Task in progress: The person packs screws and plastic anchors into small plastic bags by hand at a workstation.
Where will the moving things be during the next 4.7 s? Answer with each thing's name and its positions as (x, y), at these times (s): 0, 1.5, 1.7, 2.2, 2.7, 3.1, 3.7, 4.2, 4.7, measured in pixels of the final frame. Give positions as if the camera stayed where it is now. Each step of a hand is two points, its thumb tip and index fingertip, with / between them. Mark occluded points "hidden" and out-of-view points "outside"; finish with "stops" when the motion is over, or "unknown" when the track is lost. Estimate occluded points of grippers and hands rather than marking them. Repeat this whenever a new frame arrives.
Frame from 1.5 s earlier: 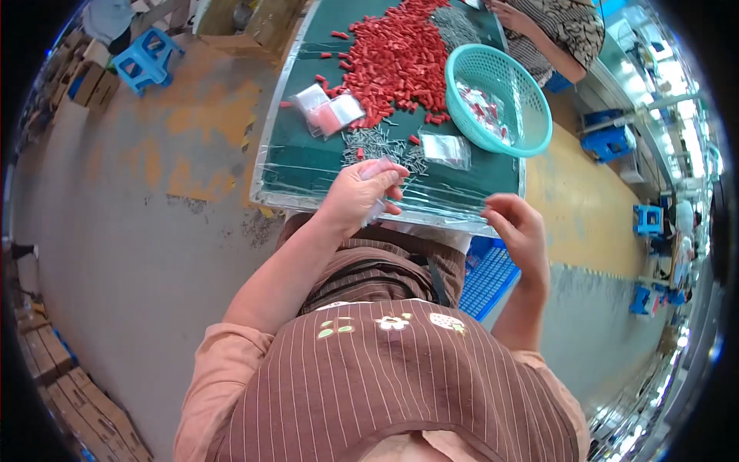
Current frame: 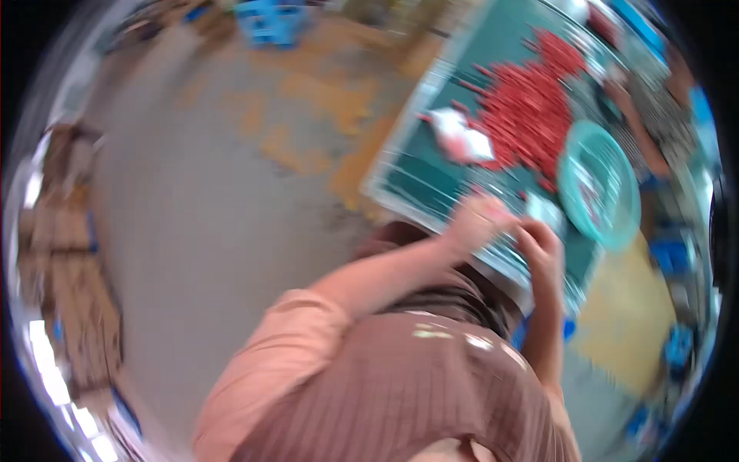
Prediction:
bundle of small zip bags: (493, 213) (492, 216) (492, 217) (491, 220) (492, 231) (486, 221) (477, 219) (490, 233) (482, 223)
small clear zip bag: (512, 233) (516, 240) (515, 242) (518, 232) (511, 220) (510, 217) (507, 222) (507, 226) (501, 228)
left hand: (513, 222)/(503, 225) (512, 228)/(512, 226) (511, 230)/(511, 229) (516, 231)/(509, 231) (508, 237)/(504, 230) (507, 232)/(502, 230) (501, 228)/(493, 226) stops
right hand: (519, 229)/(514, 229) (529, 237)/(531, 233) (527, 238)/(529, 233) (528, 229)/(523, 231) (515, 230)/(510, 231) (513, 233)/(509, 231) (504, 235)/(502, 237) stops

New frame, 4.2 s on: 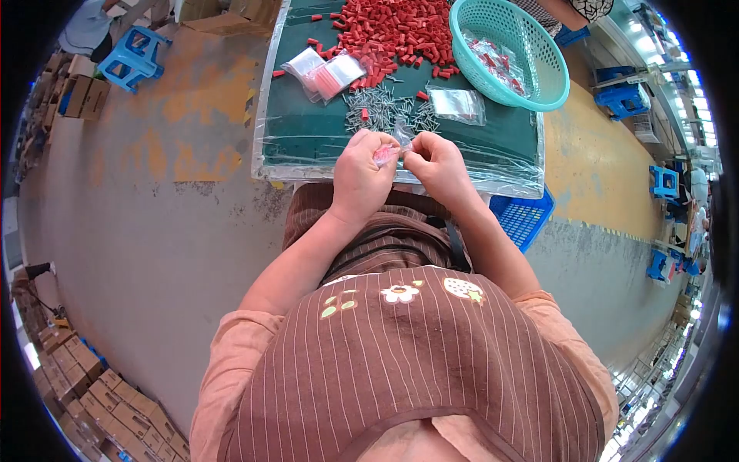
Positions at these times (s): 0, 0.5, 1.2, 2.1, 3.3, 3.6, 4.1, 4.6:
bundle of small zip bags: (383, 154) (371, 147) (373, 147) (375, 154) (375, 152) (368, 166) (340, 147) (343, 139)
small clear zip bag: (403, 136) (397, 141) (396, 139) (402, 142) (403, 155) (387, 166) (364, 154) (374, 148)
left hand: (396, 152)/(392, 147) (394, 146)/(394, 146) (391, 144)/(389, 146) (397, 152)/(396, 150) (387, 152)/(380, 149) (380, 162)/(374, 159) (351, 145)/(351, 147) (353, 143)/(351, 142)
right hand: (408, 155)/(411, 156) (406, 150)/(404, 153) (402, 151)/(407, 151) (406, 155)/(406, 155) (417, 153)/(426, 143) (395, 161)/(399, 158) (384, 103)/(383, 99) (411, 100)/(408, 97)

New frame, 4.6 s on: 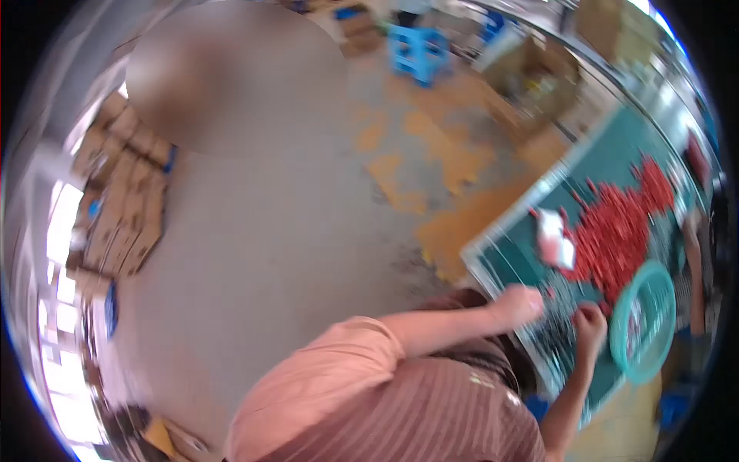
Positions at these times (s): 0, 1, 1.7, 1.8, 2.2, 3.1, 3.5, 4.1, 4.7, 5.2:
bundle of small zip bags: (535, 301) (556, 307) (560, 311) (558, 311) (557, 304) (549, 296) (549, 297) (554, 302) (558, 306) (559, 324)
small clear zip bag: (543, 324) (555, 327) (558, 336) (557, 337) (556, 328) (550, 320) (550, 322) (556, 329) (556, 333) (563, 341)
few red plastic anchors: hidden hidden hidden hidden hidden hidden (594, 297) (566, 323) (560, 331) (561, 340)
left hand: (537, 309)/(536, 307) (558, 316)/(553, 313) (562, 319)/(557, 316) (562, 319)/(556, 317) (559, 315)/(553, 313) (554, 307)/(548, 307) (553, 309)/(549, 308) (559, 316)/(554, 313) (561, 319)/(556, 318) (565, 341)/(562, 341)
right hand: (579, 313)/(579, 309) (589, 325)/(589, 319) (573, 336)/(573, 332) (571, 337)/(572, 333) (594, 316)/(595, 310) (588, 299)/(588, 295) (587, 302)/(589, 298) (570, 330)/(570, 326) (564, 340)/(566, 331) (565, 348)/(568, 344)

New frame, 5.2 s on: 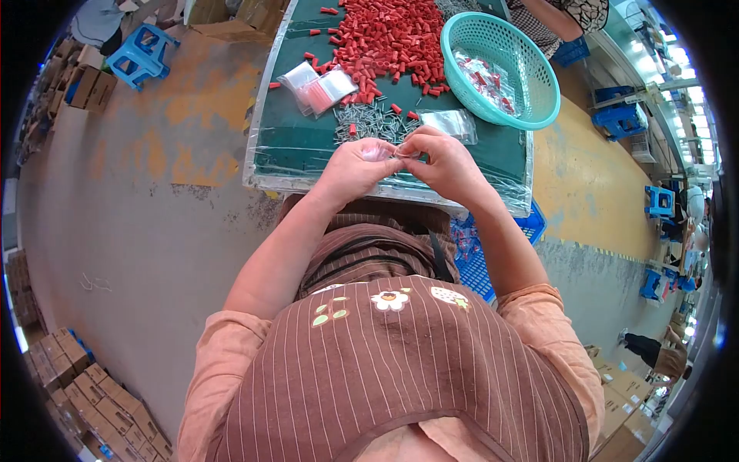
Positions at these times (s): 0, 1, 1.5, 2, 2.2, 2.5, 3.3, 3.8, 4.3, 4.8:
bundle of small zip bags: (373, 151) (384, 157) (384, 154) (388, 152) (387, 153) (391, 153) (412, 152) (423, 163) (432, 165) (433, 164)
small clear zip bag: (397, 161) (418, 172) (426, 161) (430, 164) (429, 162) (434, 164) (458, 167) (467, 175) (474, 181) (476, 178)
few red plastic anchors: (394, 162) (415, 178) (425, 168) (428, 167) (427, 166) (433, 169) (456, 173) (467, 180) (472, 186) (473, 181)
left hand: (398, 159)/(396, 161) (410, 166)/(408, 167) (415, 156)/(413, 155) (418, 155)/(417, 153) (416, 156)/(416, 154) (422, 156)/(422, 154) (440, 160)/(439, 157) (452, 167)/(450, 166) (463, 172)/(463, 169) (461, 173)/(461, 171)
right hand: (406, 164)/(407, 157) (434, 173)/(436, 170) (438, 164)/(442, 148) (445, 162)/(449, 145) (444, 162)/(449, 144) (447, 161)/(453, 143) (470, 176)/(479, 159) (486, 178)/(494, 161) (492, 182)/(499, 166) (492, 181)/(499, 165)

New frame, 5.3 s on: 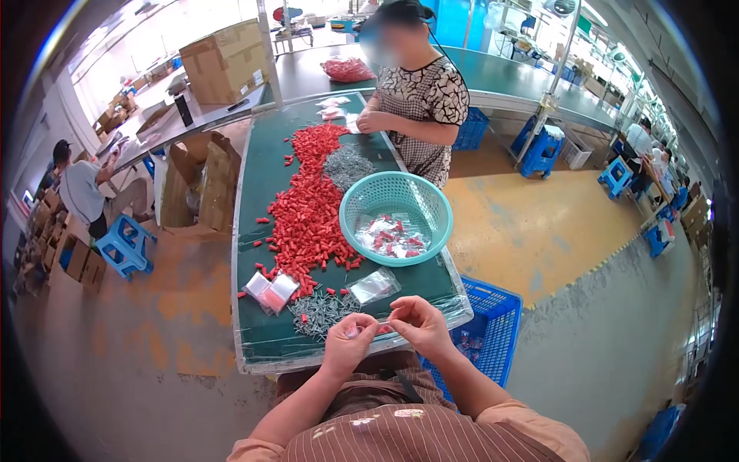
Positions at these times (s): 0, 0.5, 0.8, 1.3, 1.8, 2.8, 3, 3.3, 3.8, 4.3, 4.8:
bundle of small zip bags: (352, 331) (354, 331) (347, 334) (324, 341) (327, 344) (361, 351) (389, 350) (429, 348) (454, 351) (440, 368) (432, 372)
small clear zip bag: (385, 327) (384, 330) (372, 330) (347, 337) (347, 346) (393, 353) (421, 358) (455, 351) (478, 351) (466, 361) (459, 372)
few red plastic anchors: (385, 329) (383, 335) (369, 338) (347, 341) (361, 346) (392, 357) (420, 360) (454, 354) (460, 360) (465, 365) (454, 376)
left hand: (377, 326)/(376, 326) (377, 328)/(379, 328) (369, 332)/(370, 330) (338, 336)/(340, 333) (343, 343)/(347, 341) (385, 349)/(386, 352) (412, 349)/(413, 352) (450, 348)/(450, 350) (474, 348)/(473, 348) (461, 359)/(460, 356) (452, 368)/(452, 367)
right hand: (392, 324)/(393, 309) (390, 324)/(393, 310) (375, 327)/(377, 313) (354, 330)/(358, 330) (352, 341)/(354, 340) (407, 346)/(406, 347) (434, 351)/(436, 352) (464, 349)/(464, 347) (484, 349)/(484, 345) (468, 351)/(460, 355) (462, 371)/(459, 365)

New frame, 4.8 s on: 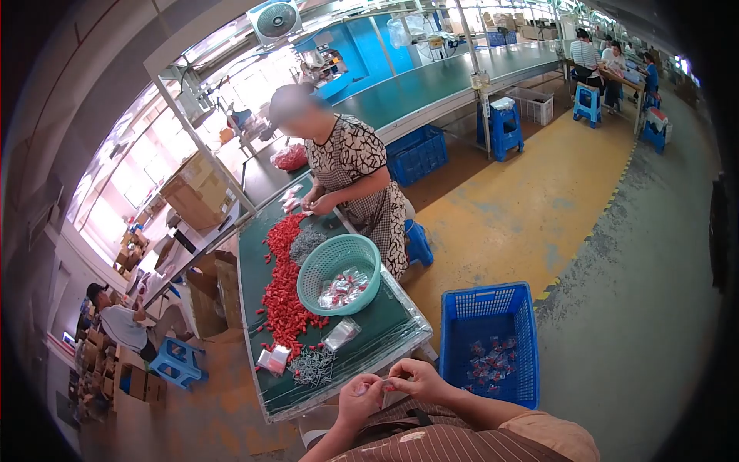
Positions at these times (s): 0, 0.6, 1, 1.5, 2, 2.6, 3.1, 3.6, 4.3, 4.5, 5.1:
bundle of small zip bags: (360, 388) (345, 400) (344, 399) (344, 396) (329, 393) (314, 390) (303, 399) (294, 400) (290, 392) (291, 393) (304, 391)
small clear zip bag: (389, 385) (374, 399) (370, 400) (370, 396) (418, 380) hidden hidden hidden hidden hidden hidden
small clear zip bag: hidden hidden hidden hidden hidden hidden (313, 380) (307, 389) (308, 389) (310, 389) (321, 395)
few red plastic anchors: (385, 389) (373, 402) (370, 404) hidden hidden hidden hidden hidden hidden hidden hidden
left hand: (380, 383)/(381, 382) (366, 395)/(367, 395) (365, 396)/(366, 395) (366, 391)/(368, 391) (359, 381)/(363, 381) (318, 385)/(324, 372) (309, 392)/(316, 387) (304, 392)/(306, 398) (302, 387)/(303, 387) (303, 388)/(305, 387) (307, 395)/(312, 393)
right hand: (390, 383)/(390, 379) (376, 395)/(376, 393) (370, 399)/(371, 396) (369, 394)/(371, 391) (422, 366)/(424, 363) (329, 388)/(327, 379) (320, 382)/(325, 381) (312, 387)/(318, 387) (308, 383)/(312, 382) (309, 383)/(312, 383) (324, 385)/(327, 384)

